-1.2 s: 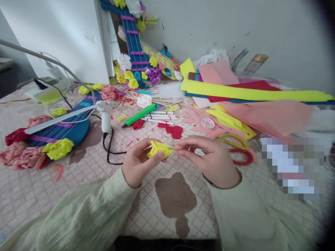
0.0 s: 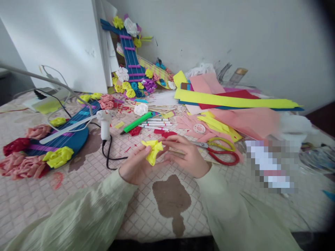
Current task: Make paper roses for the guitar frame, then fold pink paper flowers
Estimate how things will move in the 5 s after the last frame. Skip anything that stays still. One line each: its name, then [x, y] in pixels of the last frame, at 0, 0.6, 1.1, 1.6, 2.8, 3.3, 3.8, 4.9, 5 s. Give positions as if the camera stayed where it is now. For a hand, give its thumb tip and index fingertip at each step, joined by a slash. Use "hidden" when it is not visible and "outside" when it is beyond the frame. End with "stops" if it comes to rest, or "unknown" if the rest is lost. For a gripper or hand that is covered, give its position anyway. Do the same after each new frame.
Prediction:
yellow crepe paper flower: [152, 151] [130, 142] [150, 155] [158, 155] [158, 149] [160, 160] [162, 167] [162, 161] [162, 161]
thin wooden skewer: [178, 153] [184, 156] [184, 156] hidden hidden hidden hidden hidden hidden
left hand: [151, 147]/[159, 141] [127, 134]/[142, 132] [148, 155]/[154, 147] [165, 160]/[166, 151] [162, 156]/[161, 149] [166, 171]/[162, 161] [166, 158]/[160, 159] [165, 156]/[159, 155] [164, 156]/[160, 155]
right hand: [165, 156]/[161, 146] [203, 129]/[201, 144] [168, 166]/[166, 169] [165, 160]/[164, 154] [168, 153]/[163, 148] [166, 167]/[169, 163] [166, 160]/[169, 161] [164, 153]/[164, 157] [165, 154]/[164, 156]

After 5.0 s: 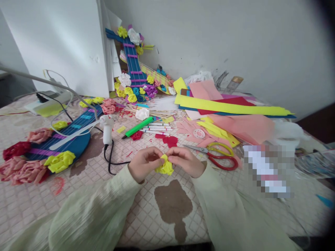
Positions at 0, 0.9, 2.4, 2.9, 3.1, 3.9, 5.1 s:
yellow crepe paper flower: [165, 166] [164, 163] [159, 155] [163, 160] stops
left hand: [167, 161]/[162, 160] [165, 161]/[163, 161] [160, 152]/[156, 151] [163, 158]/[163, 155] [162, 157]/[163, 155] [163, 156]/[162, 156] [166, 163]/[164, 160]
right hand: [167, 159]/[167, 161] [166, 162]/[167, 161] [177, 152]/[177, 153] [172, 155]/[173, 156] [173, 155]/[173, 156] [171, 156]/[172, 156] [168, 156]/[171, 160]

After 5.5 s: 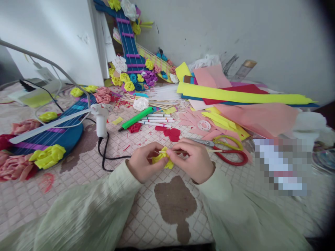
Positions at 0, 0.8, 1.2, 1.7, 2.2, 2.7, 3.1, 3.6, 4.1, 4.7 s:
left hand: [168, 159]/[166, 156] [167, 160]/[165, 156] [166, 156]/[165, 156] [164, 155]/[163, 157] [166, 160]/[167, 156] [165, 159]/[167, 157] [164, 155]/[166, 160] [164, 157]/[165, 159] [165, 153]/[164, 154] [165, 151]/[166, 155]
right hand: [170, 151]/[173, 156] [170, 153]/[172, 155] [169, 152]/[172, 154] [169, 152]/[170, 156] [170, 151]/[168, 152] [171, 156]/[170, 152] [167, 159]/[168, 153] stops

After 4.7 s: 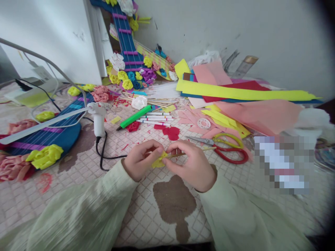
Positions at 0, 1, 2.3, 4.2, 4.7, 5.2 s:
yellow crepe paper flower: [160, 160] [160, 156] [159, 158] [164, 150] [165, 149] [165, 146]
white hot glue gun: [98, 118] [98, 118] [98, 118] [98, 118] [99, 114] [154, 193]
left hand: [163, 150]/[164, 154] [164, 157]/[163, 152] [163, 153]/[163, 153] [97, 142]/[103, 157] [108, 121]/[106, 120] [132, 187]/[143, 173]
right hand: [166, 159]/[168, 154] [168, 153]/[170, 154] [166, 156]/[165, 155] [176, 145]/[173, 147] [178, 144]/[173, 146] [179, 145]/[175, 145]

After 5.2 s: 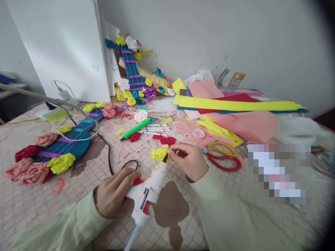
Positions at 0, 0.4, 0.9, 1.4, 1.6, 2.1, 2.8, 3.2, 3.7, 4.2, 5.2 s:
yellow crepe paper flower: [160, 153] [160, 154] [161, 154] [161, 154] [161, 154] [164, 153] [164, 152] [163, 153] [159, 160] [157, 162] [154, 162]
white hot glue gun: [148, 193] [147, 188] [148, 188] [149, 188] [149, 188] [146, 184] [103, 129] [103, 133] stops
left hand: [130, 189]/[140, 177] [129, 187]/[138, 176] [129, 187]/[139, 176] [131, 187]/[140, 177] [130, 187]/[139, 177] [131, 185]/[137, 173] [113, 134]/[108, 140] [105, 146]/[94, 138] [168, 167]/[165, 155] [163, 166]/[160, 158] [160, 165]/[161, 158]
right hand: [171, 152]/[168, 152] [172, 152]/[168, 153] [171, 152]/[167, 153] [171, 152]/[168, 153] [171, 152]/[168, 153] [173, 151]/[169, 152] [173, 150]/[170, 153] [173, 151]/[169, 152] [169, 156]/[165, 156] [166, 158]/[164, 159] [163, 162]/[164, 161]

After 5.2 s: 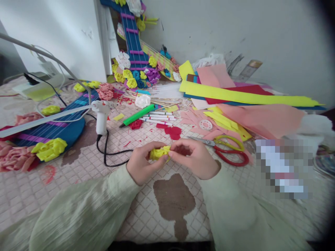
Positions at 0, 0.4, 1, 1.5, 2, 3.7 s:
left hand: [168, 157]/[168, 149] [165, 150]/[164, 150] [163, 147]/[160, 145] [163, 149]/[161, 146] stops
right hand: [171, 154]/[171, 153] [168, 152]/[167, 152] [245, 166]/[238, 160] [295, 189]/[300, 178] [311, 194]/[303, 181] unknown

